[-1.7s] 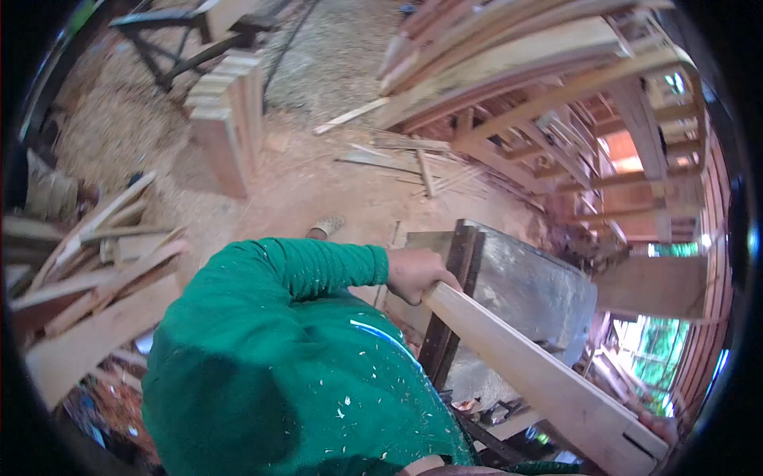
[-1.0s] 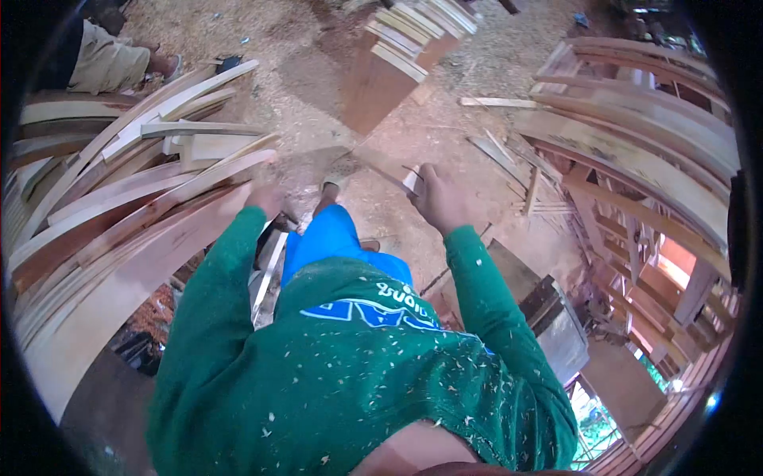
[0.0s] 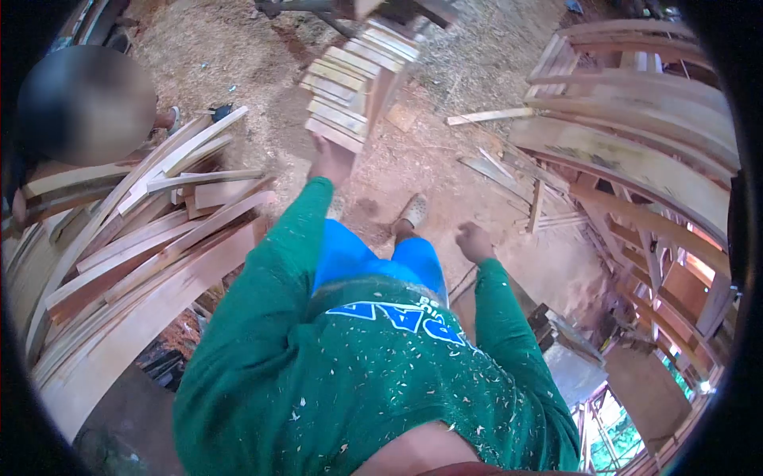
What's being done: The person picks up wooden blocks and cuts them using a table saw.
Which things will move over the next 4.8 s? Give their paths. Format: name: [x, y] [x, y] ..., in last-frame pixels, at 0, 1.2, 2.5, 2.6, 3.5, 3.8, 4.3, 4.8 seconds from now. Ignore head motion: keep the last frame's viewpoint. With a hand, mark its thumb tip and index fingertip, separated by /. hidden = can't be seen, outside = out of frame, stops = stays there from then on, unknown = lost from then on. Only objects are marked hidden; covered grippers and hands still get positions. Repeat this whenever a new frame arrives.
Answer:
pale tapered wooden plank: hidden hidden hidden hidden hidden hidden [650, 71] [642, 48]
left hand: [341, 162]/[344, 133] [555, 18]/[549, 18] outside outside outside [614, 4]/[611, 5] [647, 52]/[645, 52] [646, 43]/[639, 41]
right hand: [459, 236]/[460, 228] [565, 150]/[566, 154] [613, 7]/[611, 11] [619, 0]/[617, 4] [631, 31]/[628, 36] [638, 56]/[634, 62] [656, 98]/[649, 102] [659, 82]/[653, 84]

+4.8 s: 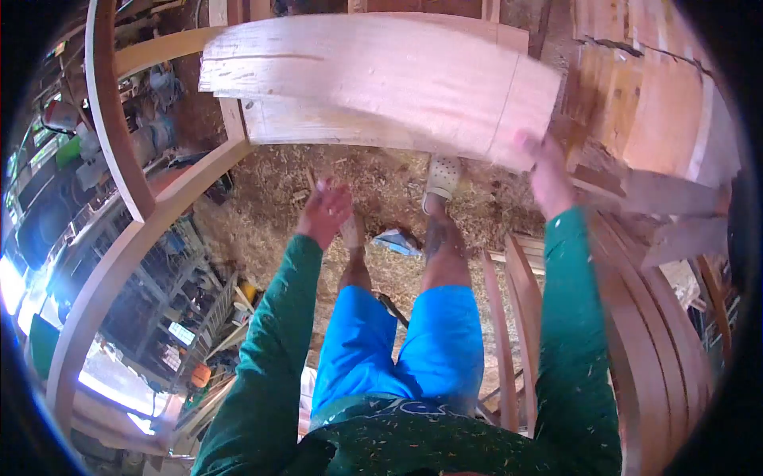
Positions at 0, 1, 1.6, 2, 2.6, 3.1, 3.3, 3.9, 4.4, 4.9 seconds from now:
pale tapered wooden plank with pencil lines: [381, 81] [340, 266] [372, 375] [412, 414] [495, 430] [558, 423] [582, 418] [623, 408] [649, 393] [680, 365]
pale tapered wooden plank: [389, 200] [382, 352] [356, 424] [378, 455] [459, 465] [531, 452] [560, 447] [608, 439] [639, 422] [688, 378]
left hand: [315, 184]/[331, 178] [312, 256]/[335, 250] [396, 383]/[394, 372] [441, 421]/[431, 413] [523, 423]/[513, 418] [578, 408]/[570, 406] [599, 405]/[592, 404] [637, 396]/[632, 397] [661, 378]/[657, 378] [687, 353]/[685, 355]
right hand: [522, 135]/[519, 119] [366, 377]/[384, 365] [357, 453]/[365, 445] [379, 464]/[381, 463] [465, 475]/[463, 473] [533, 463]/[530, 461] [562, 456]/[559, 455] [608, 439]/[606, 440] [637, 422]/[638, 424] [680, 385]/[686, 382]

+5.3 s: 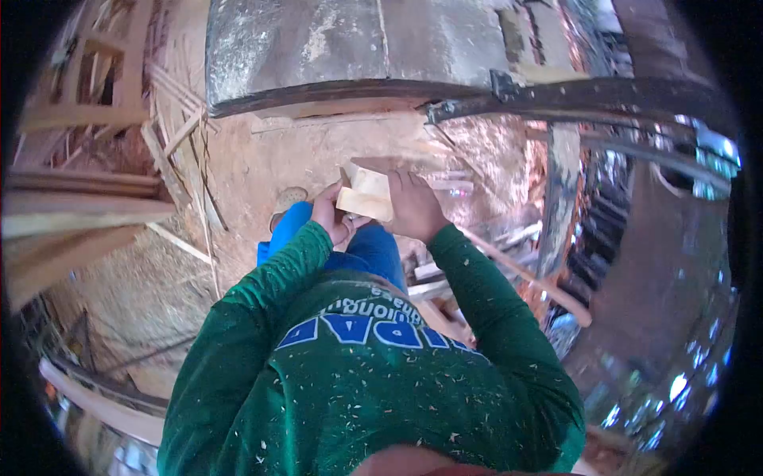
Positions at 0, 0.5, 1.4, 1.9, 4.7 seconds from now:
pale tapered wooden plank with pencil lines: [364, 202] [410, 153] [385, 166] [645, 195] hidden
pale tapered wooden plank: [371, 178] [421, 128] [404, 117] hidden hidden
left hand: [340, 182]/[360, 183] [398, 153]/[379, 149] [358, 227]/[331, 199] [473, 228]/[444, 141] unknown
right hand: [391, 218]/[393, 178] [429, 150]/[422, 124] [409, 174]/[398, 152] unknown

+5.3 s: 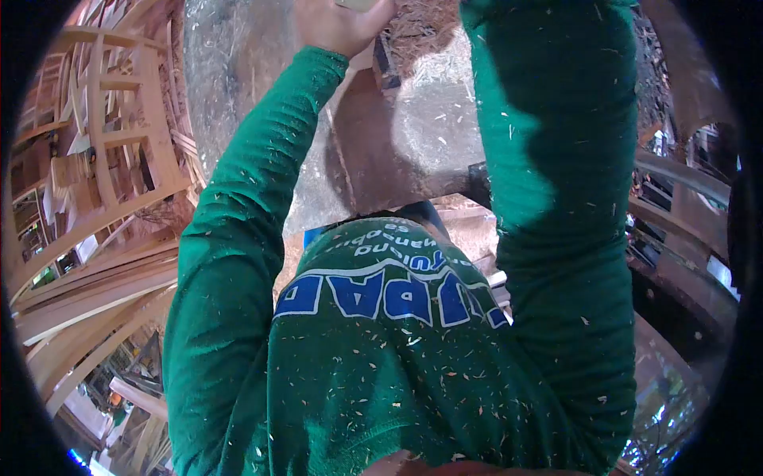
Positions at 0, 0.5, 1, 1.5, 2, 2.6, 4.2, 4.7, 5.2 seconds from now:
pale tapered wooden plank with pencil lines: [356, 4] hidden hidden hidden hidden outside outside outside hidden

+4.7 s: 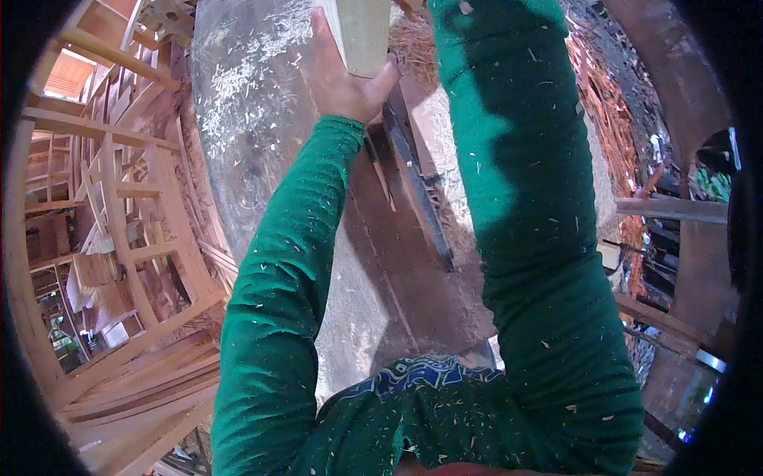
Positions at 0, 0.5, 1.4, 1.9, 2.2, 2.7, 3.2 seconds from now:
pale tapered wooden plank with pencil lines: [353, 13] outside hidden [445, 451] [472, 445] [315, 465] outside

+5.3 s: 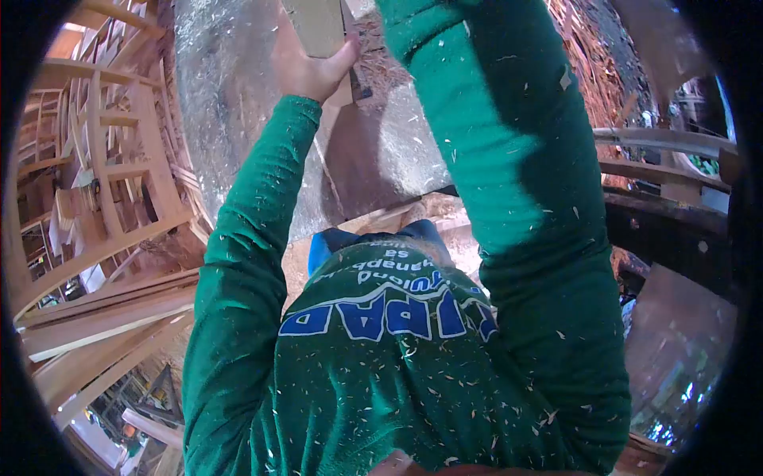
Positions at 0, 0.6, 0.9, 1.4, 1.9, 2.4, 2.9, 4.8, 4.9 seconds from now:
pale tapered wooden plank with pencil lines: [316, 24] [306, 10] [301, 2] outside outside outside outside hidden hidden
left hand: [351, 34]/[324, 2] [330, 26]/[315, 5] [331, 15]/outside outside outside outside outside unknown

